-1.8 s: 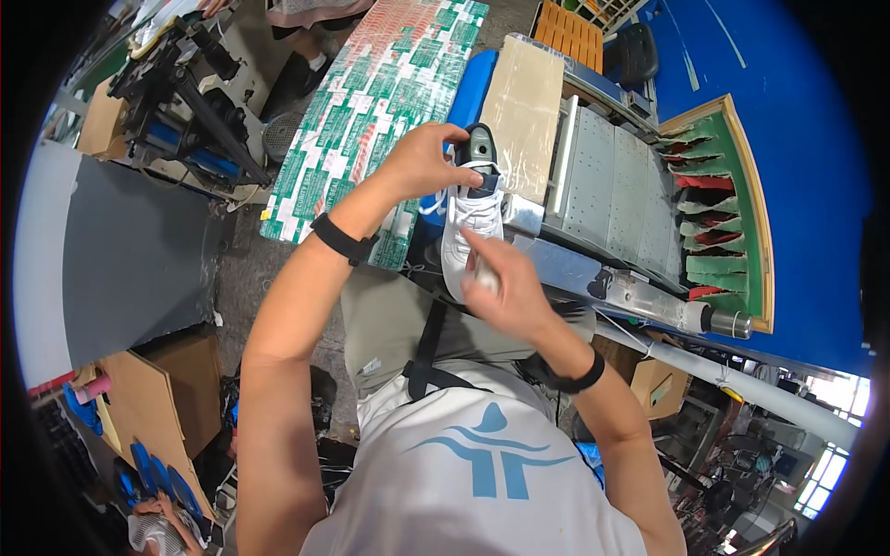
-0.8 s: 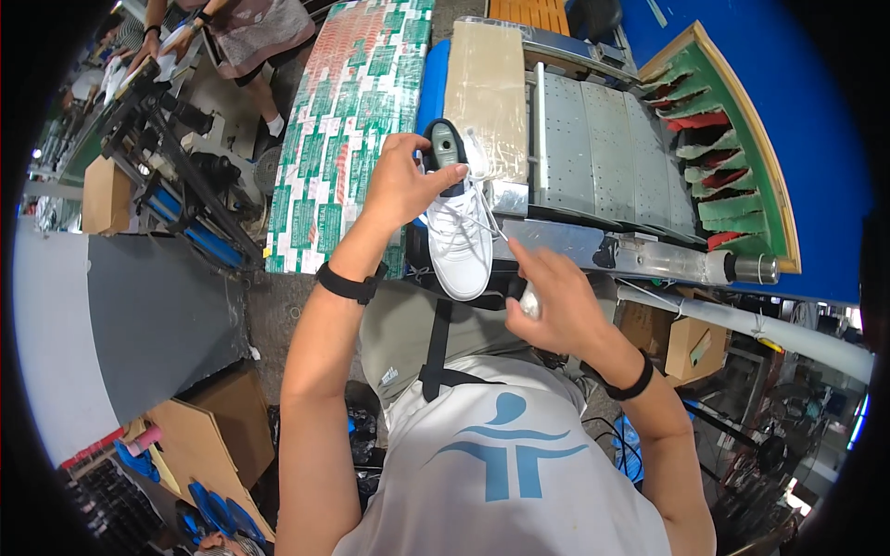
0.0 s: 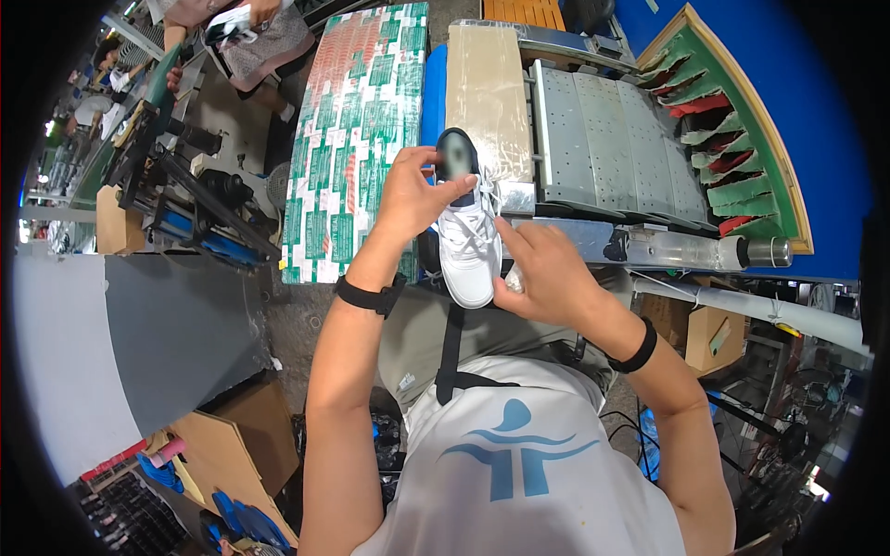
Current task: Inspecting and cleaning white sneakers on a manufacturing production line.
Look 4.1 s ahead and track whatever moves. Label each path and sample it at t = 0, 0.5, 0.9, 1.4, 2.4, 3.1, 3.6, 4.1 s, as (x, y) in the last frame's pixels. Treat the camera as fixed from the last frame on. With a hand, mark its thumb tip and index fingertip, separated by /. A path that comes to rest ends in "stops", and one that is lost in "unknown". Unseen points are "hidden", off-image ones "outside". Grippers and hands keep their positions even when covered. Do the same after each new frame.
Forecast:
white sneaker: (467, 225) (466, 226) (466, 226) (469, 224) (461, 225) (371, 139) (541, 12) (541, 12)
metal hook tool with white wrapped handle: (513, 275) (537, 286) (511, 260) (523, 277) (546, 261) (568, 249) (561, 243) (554, 238)
left hand: (472, 183)/(439, 159) (467, 184)/(434, 178) (465, 182)/(433, 179) (466, 180)/(431, 180) (436, 190)/(413, 165) (370, 141)/(362, 102) (743, 297)/(761, 282) unknown
right hand: (503, 280)/(499, 220) (515, 300)/(512, 239) (495, 265)/(493, 210) (507, 283)/(506, 225) (528, 268)/(533, 206) (554, 247)/(576, 201) (542, 242)/(562, 196) (543, 236)/(563, 191)

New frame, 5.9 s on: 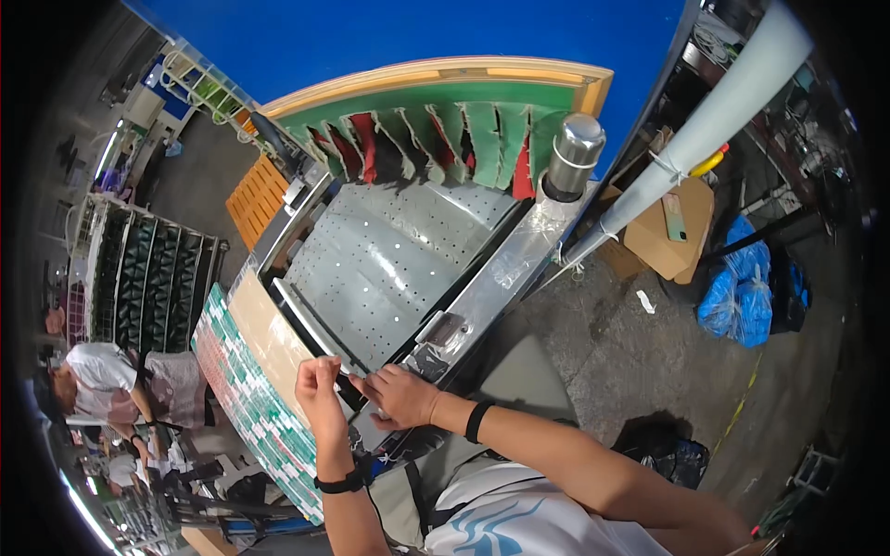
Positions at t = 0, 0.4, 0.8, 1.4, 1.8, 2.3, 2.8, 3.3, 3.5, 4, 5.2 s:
metal hook tool with white wrapped handle: hidden (386, 399) (343, 430) (325, 419) (323, 417) (324, 408) (325, 403) (326, 403) (327, 402) (323, 407) (337, 411)
left hand: (321, 358)/(332, 367) (391, 432)/(356, 411) (351, 424)/(322, 413) (334, 414)/(310, 405) (334, 413)/(309, 404) (335, 409)/(307, 400) (338, 406)/(310, 396) (340, 408)/(310, 398) (338, 405)/(311, 395) (336, 406)/(316, 398) (351, 413)/(328, 405)
right hand: (374, 416)/(353, 376) (375, 411)/(361, 364) (356, 435)/(339, 385) (540, 110)/(527, 88) (507, 158)/(504, 136) (433, 353)/(419, 304) (421, 347)/(417, 301) (419, 350)/(413, 307) (422, 348)/(418, 306) (419, 351)/(417, 309) (430, 347)/(424, 307)

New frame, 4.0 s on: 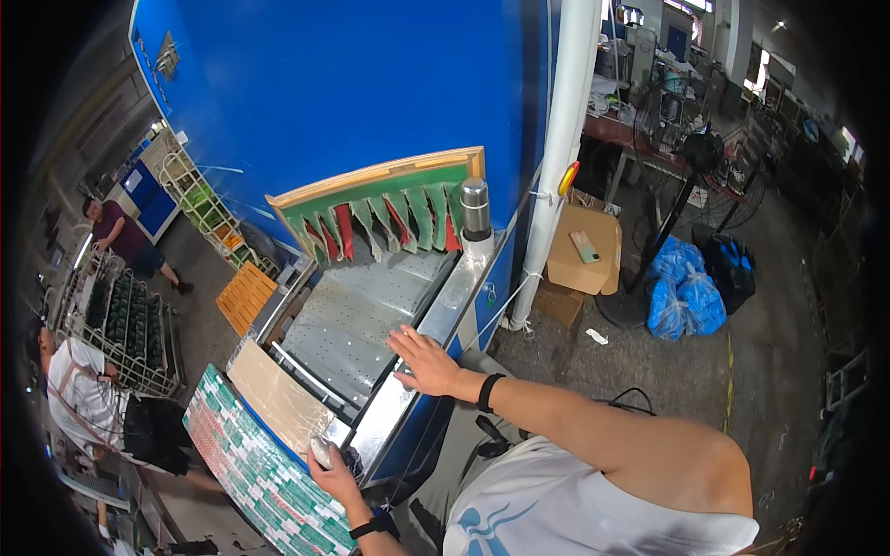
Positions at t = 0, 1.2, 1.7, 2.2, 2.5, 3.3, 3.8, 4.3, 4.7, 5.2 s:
metal hook tool with white wrapped handle: (320, 452) (333, 452) (335, 449) (338, 445) (337, 445) (337, 449) (331, 454) (324, 454) stops
left hand: (331, 448)/(312, 446) (346, 452)/(324, 447) (350, 447)/(325, 444) (350, 444)/(325, 441) (350, 444)/(324, 440) (351, 448)/(324, 444) (342, 455)/(317, 448) (334, 454)/(310, 447) stops
right hand: (398, 375)/(391, 339) (406, 371)/(396, 336) (412, 362)/(400, 331) (414, 357)/(401, 329) (414, 356)/(401, 329) (413, 363)/(399, 335) (407, 369)/(396, 340) stops

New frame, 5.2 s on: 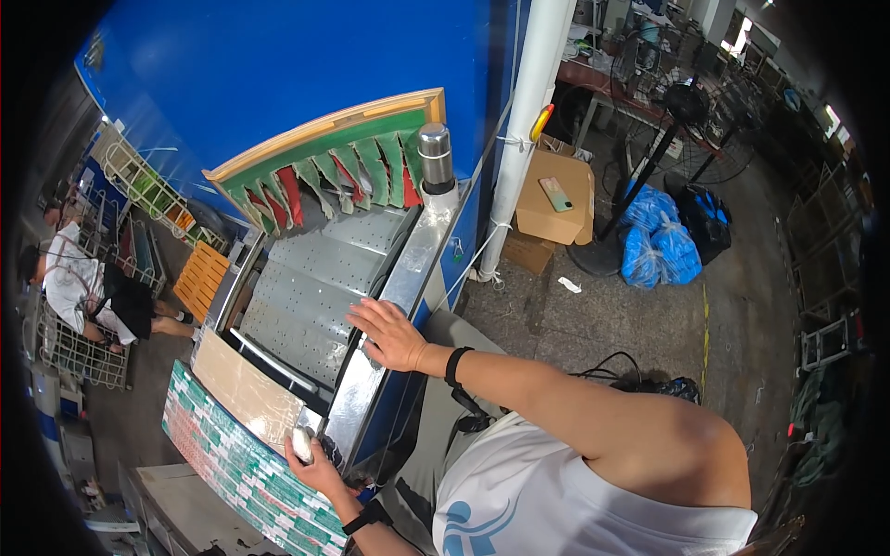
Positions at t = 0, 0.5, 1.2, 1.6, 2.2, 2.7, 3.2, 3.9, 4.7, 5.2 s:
metal hook tool with white wrapped handle: (302, 445) (301, 443) (299, 446) (303, 457) (401, 250) (390, 264) (391, 264) (397, 263) (407, 259) (410, 242)
white sneaker: hidden hidden hidden hidden hidden (352, 204) (352, 204) (352, 242) (313, 263) (301, 460)
left hand: (310, 442)/(286, 438) (311, 441)/(287, 437) (310, 443)/(286, 439) (317, 445)/(293, 443) (354, 354)/(333, 319) (376, 203)/(376, 190) (370, 197)/(362, 206) (352, 215)/(330, 227) (305, 258)/(310, 260) (305, 455)/(280, 468)
right hand: (369, 345)/(349, 315) (368, 344)/(350, 315) (368, 344)/(348, 316) (366, 389)/(350, 343) (394, 262)/(387, 242) (392, 271)/(387, 252) (390, 270)/(389, 249) (397, 265)/(392, 247) (405, 262)/(399, 247) (405, 247)/(397, 230)

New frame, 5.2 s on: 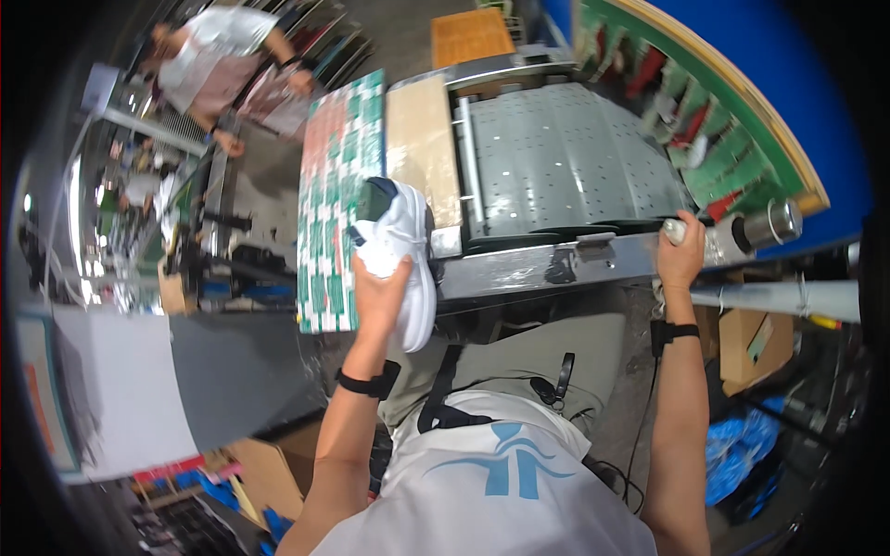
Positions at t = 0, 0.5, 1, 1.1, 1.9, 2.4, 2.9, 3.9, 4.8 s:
metal hook tool with white wrapped handle: (674, 231) (504, 303) (446, 231) (448, 223) (418, 316) (431, 358) (407, 320) (401, 330) (465, 341)
white sneaker: (399, 260) (401, 280) (403, 277) (392, 282) (430, 284) (429, 285) (419, 278) (414, 274) (413, 286)
left hand: (409, 262)/(375, 244) (364, 265)/(373, 269) (319, 260)/(335, 257) (310, 262)/(328, 257) (393, 214)/(401, 187) (367, 228)/(379, 207) (398, 211)/(399, 195) (400, 208)/(402, 198) (400, 223)/(391, 202)
right hand: (666, 227)/(678, 211) (488, 308)/(495, 271) (435, 249)/(436, 240) (435, 246)/(439, 240) (414, 332)/(398, 275) (425, 378)/(410, 326) (409, 323)/(385, 273) (392, 339)/(389, 295) (452, 354)/(440, 300)

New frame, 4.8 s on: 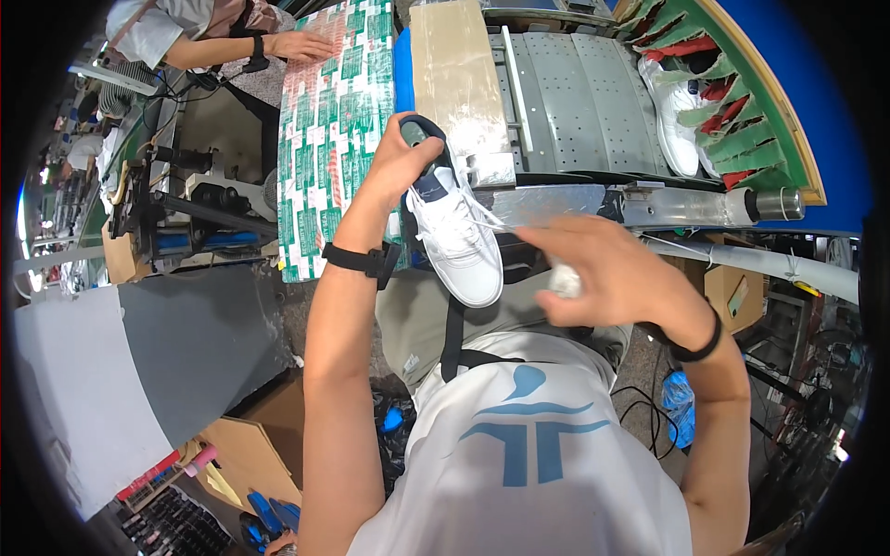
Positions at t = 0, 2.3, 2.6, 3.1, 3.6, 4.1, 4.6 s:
metal hook tool with white wrapped handle: (562, 278) (463, 272) (542, 242) (459, 271) (537, 218) (562, 224) (642, 308)
white sneaker: (451, 218) (453, 209) (444, 222) (413, 205) (347, 72) (339, 55) (339, 55)
white sneaker: (674, 118) (674, 118) (674, 118) (674, 118) (674, 118) (674, 118) (698, 97)
left hand: (442, 143)/(421, 120) (455, 138)/(427, 118) (448, 143)/(429, 109) (403, 203)/(379, 187) (308, 91)/(301, 58) (616, 108)/(574, 79) (576, 69)/(568, 68)
right hand: (549, 294)/(524, 231) (454, 288)/(446, 225) (513, 264)/(516, 205) (437, 279)/(430, 231) (516, 218)/(522, 187) (541, 231)/(556, 194) (627, 310)/(638, 282)

